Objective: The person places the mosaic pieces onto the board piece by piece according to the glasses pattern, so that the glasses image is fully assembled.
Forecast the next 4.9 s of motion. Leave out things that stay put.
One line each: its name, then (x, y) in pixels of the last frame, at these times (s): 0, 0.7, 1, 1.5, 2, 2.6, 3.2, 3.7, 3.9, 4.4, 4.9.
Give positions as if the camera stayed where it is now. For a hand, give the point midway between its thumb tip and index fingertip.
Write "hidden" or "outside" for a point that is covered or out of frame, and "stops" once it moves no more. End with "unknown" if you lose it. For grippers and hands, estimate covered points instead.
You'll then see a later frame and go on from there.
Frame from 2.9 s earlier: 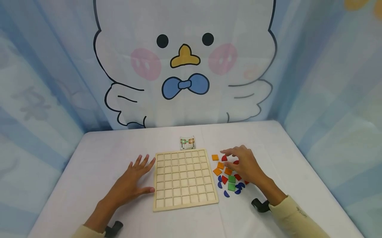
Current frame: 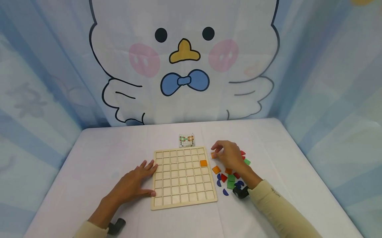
red quarter-circle tile: (224, 156) (224, 156) (224, 156) (222, 156) (204, 156) stops
orange square tile: (214, 155) (214, 155) (214, 155) (214, 155) hidden hidden hidden (214, 155) (214, 155) (202, 155) (195, 157)
right hand: (213, 152) (224, 154) (224, 156) (222, 155) (206, 154) (202, 155) (210, 151) (216, 154) (216, 154) (204, 152) (197, 155)

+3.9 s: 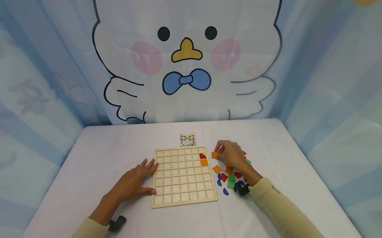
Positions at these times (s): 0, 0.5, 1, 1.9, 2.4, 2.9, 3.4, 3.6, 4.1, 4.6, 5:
orange square tile: (214, 155) (203, 154) (196, 156) stops
red quarter-circle tile: (244, 153) (244, 153) (244, 153) (242, 152) (241, 151) (238, 151) (232, 149) (226, 149) (209, 150) (198, 152) (192, 154)
right hand: (216, 153) (205, 152) (198, 154) (220, 149) (241, 151) (241, 152) (232, 149) (226, 149) (209, 150) (198, 152) (192, 152)

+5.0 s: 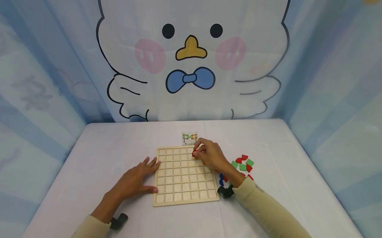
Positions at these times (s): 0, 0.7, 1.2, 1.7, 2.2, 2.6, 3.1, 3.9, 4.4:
orange square tile: (219, 169) (219, 169) (219, 169) (219, 169) (219, 169) (216, 165) (198, 162) (191, 163) (191, 163)
right hand: (194, 151) (192, 153) (194, 152) (214, 157) (219, 168) (218, 164) (200, 159) (194, 160) (211, 155)

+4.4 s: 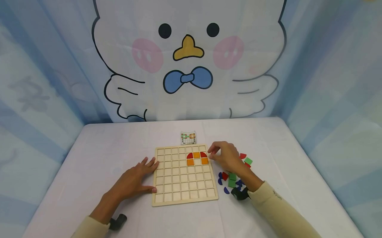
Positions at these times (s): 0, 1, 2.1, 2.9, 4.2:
red quarter-circle tile: (237, 159) (238, 158) (240, 161) (215, 160) (191, 169)
right hand: (210, 154) (237, 158) (238, 160) (216, 159) (193, 167)

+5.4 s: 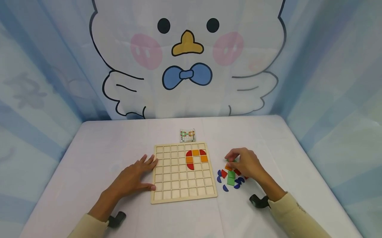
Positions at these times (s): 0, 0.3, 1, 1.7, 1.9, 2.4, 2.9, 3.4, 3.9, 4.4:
orange square tile: (229, 167) (229, 167) (227, 169) (204, 165) (199, 165) stops
right hand: (227, 161) (228, 166) (228, 167) (205, 162) (201, 162) (199, 163) (199, 164) (208, 157) (236, 151) (244, 152)

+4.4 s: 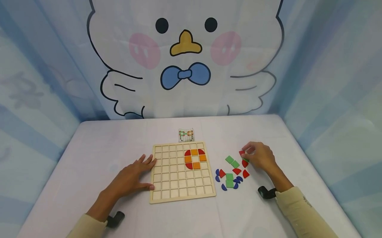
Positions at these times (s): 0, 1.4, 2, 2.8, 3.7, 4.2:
red quarter-circle tile: (242, 153) (204, 164) stops
blue semicircle tile: (217, 172) (217, 172) (217, 172) (217, 172) (216, 169) (209, 168)
right hand: (243, 152) (206, 161) (204, 162) (216, 170) (217, 168) (208, 168)

